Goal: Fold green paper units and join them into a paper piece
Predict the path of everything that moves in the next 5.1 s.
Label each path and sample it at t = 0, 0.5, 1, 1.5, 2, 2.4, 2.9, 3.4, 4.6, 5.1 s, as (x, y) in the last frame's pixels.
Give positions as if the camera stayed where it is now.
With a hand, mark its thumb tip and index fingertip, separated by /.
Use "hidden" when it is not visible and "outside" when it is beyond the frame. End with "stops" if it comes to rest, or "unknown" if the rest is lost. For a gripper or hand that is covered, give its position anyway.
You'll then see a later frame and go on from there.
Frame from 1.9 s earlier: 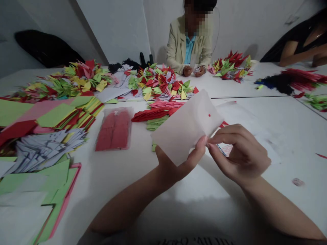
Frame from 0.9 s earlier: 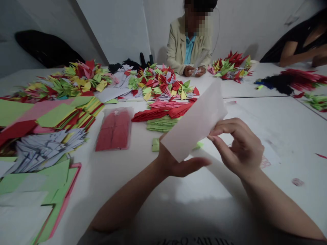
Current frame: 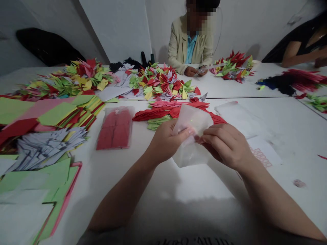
translucent plastic bag: (192, 136) (194, 138) (183, 131) (188, 137) (189, 137) (193, 142) (195, 144) (183, 134) (161, 127) (159, 124)
small red and white sticker: (197, 138) (201, 139) (193, 133) (200, 142) (200, 143) (204, 146) (207, 148) (268, 126) hidden hidden
left hand: (193, 130)/(185, 138) (196, 130)/(194, 135) (186, 122)/(183, 125) (195, 130)/(193, 131) (196, 131)/(194, 138) (198, 131)/(197, 137) (200, 132)/(200, 136) (188, 124)/(186, 126) (154, 110)/(158, 107) (129, 104)/(135, 97)
right hand: (202, 143)/(202, 141) (204, 145)/(204, 142) (213, 145)/(214, 146) (204, 145)/(204, 141) (204, 146)/(204, 144) (211, 145)/(211, 148) (215, 147)/(215, 152) (278, 123)/(295, 125) (317, 171)/(322, 175) (207, 137)/(194, 125)

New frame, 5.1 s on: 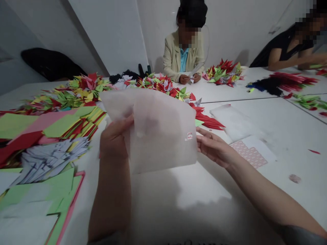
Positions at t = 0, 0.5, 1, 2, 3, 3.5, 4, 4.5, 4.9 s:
translucent plastic bag: (158, 129) (186, 146) (182, 142) (181, 133) (176, 128) (180, 128) (180, 129) (182, 129) (181, 132)
small red and white sticker: (189, 136) (184, 149) (185, 135) (189, 136) (180, 131) (185, 138) (186, 139) (187, 141) (188, 142)
left hand: (133, 115)/(136, 108) (164, 132)/(160, 109) (184, 131)/(182, 131) (184, 132)/(184, 137) (176, 128)/(176, 131) (183, 137)/(177, 145) unknown
right hand: (201, 138)/(190, 128) (197, 143)/(189, 112) (201, 120)/(202, 107) (193, 141)/(191, 139) (198, 145)/(196, 145) (192, 143)/(189, 140) (192, 143)/(189, 144) stops

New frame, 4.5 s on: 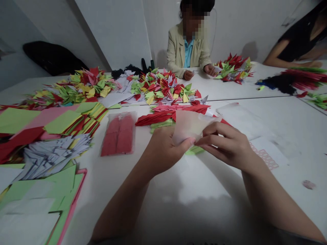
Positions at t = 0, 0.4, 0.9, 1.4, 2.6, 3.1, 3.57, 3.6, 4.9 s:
translucent plastic bag: (191, 129) (191, 133) (189, 138) (188, 134) (182, 124) (183, 126) (185, 127) (185, 127) (188, 145)
small red and white sticker: (197, 142) (198, 143) (199, 143) (198, 142) (312, 180) hidden hidden hidden hidden
left hand: (194, 141)/(186, 148) (195, 138)/(187, 147) (195, 136)/(194, 143) (189, 130)/(189, 136) (179, 120)/(175, 121) (180, 121)/(180, 125) (182, 125)/(180, 127) (182, 126)/(181, 127) (178, 148)/(177, 140)
right hand: (202, 145)/(200, 146) (205, 146)/(203, 146) (206, 145)/(204, 146) (205, 147)/(202, 146) (318, 171)/(317, 172) unknown

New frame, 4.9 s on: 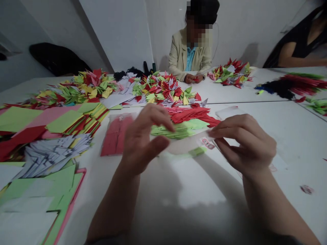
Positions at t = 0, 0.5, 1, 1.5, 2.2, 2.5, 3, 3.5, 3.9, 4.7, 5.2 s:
translucent plastic bag: (186, 146) (193, 138) (196, 141) (195, 141) (191, 140) (190, 138) (192, 142) (192, 142) (189, 142) stops
small red and white sticker: (207, 143) (201, 135) (194, 136) (194, 139) (193, 143) (191, 146) (190, 144) (191, 144) (190, 147) (190, 151) (190, 152)
left hand: (176, 147)/(176, 141) (212, 148)/(209, 143) (197, 140)/(198, 138) (197, 140)/(199, 142) (194, 135)/(191, 152) (192, 135)/(188, 153) (191, 130)/(186, 150) (193, 132)/(192, 148) (195, 134)/(191, 152) (197, 134)/(196, 151) (197, 134)/(197, 151)
right hand: (215, 137)/(212, 138) (215, 135)/(210, 134) (203, 142)/(203, 137) (201, 142)/(202, 139) (202, 145)/(201, 146) (202, 148)/(199, 148) (205, 144)/(206, 132) (199, 143)/(197, 139) (201, 147)/(197, 147) (204, 151)/(198, 151) (204, 153)/(199, 154)

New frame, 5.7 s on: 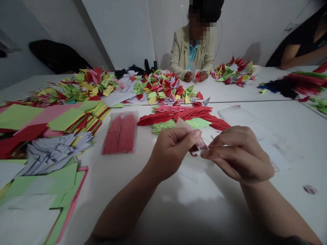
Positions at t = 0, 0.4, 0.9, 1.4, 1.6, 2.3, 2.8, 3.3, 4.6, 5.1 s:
translucent plastic bag: (193, 143) (193, 144) (192, 144) (192, 144) (192, 144) (192, 144) (187, 139) (186, 140) (185, 140) hidden
small red and white sticker: (196, 152) (197, 153) (198, 154) (198, 154) (199, 154) (199, 156) (197, 167) hidden (303, 180) (309, 185)
left hand: (203, 132)/(204, 151) (204, 132)/(204, 151) (202, 131)/(205, 149) (200, 129)/(202, 150) (200, 129)/(203, 150) (199, 130)/(201, 150) (186, 120)/(190, 137) (188, 122)/(193, 146) (176, 118)/(176, 131) unknown
right hand: (209, 156)/(207, 155) (208, 156)/(207, 157) (209, 156)/(207, 157) (210, 156)/(207, 159) (210, 156)/(206, 158) (210, 158)/(207, 160) (212, 169)/(206, 171) (206, 155)/(235, 134) (300, 179)/(308, 186) unknown

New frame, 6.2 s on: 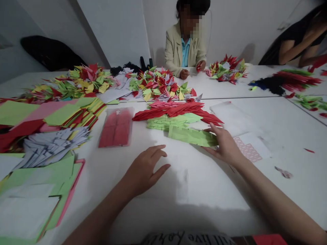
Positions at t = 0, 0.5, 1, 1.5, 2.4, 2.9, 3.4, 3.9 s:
folded green paper piece: (193, 137) (185, 155) (185, 156) (181, 168) (190, 168) (185, 135) (186, 158) (173, 140)
left hand: (167, 167)/(168, 157) (166, 156)/(166, 152) (166, 160)/(166, 155) (159, 194)/(159, 156) (179, 170)/(179, 160) (185, 153)/(186, 143) (186, 146)/(194, 152) (172, 136)/(177, 141)
right hand: (204, 147)/(210, 124) (205, 172)/(214, 131) (208, 161)/(203, 141) (197, 182)/(188, 158) (208, 173)/(201, 152) (196, 137)/(198, 122) (188, 132)/(180, 128) (191, 129)/(186, 128)

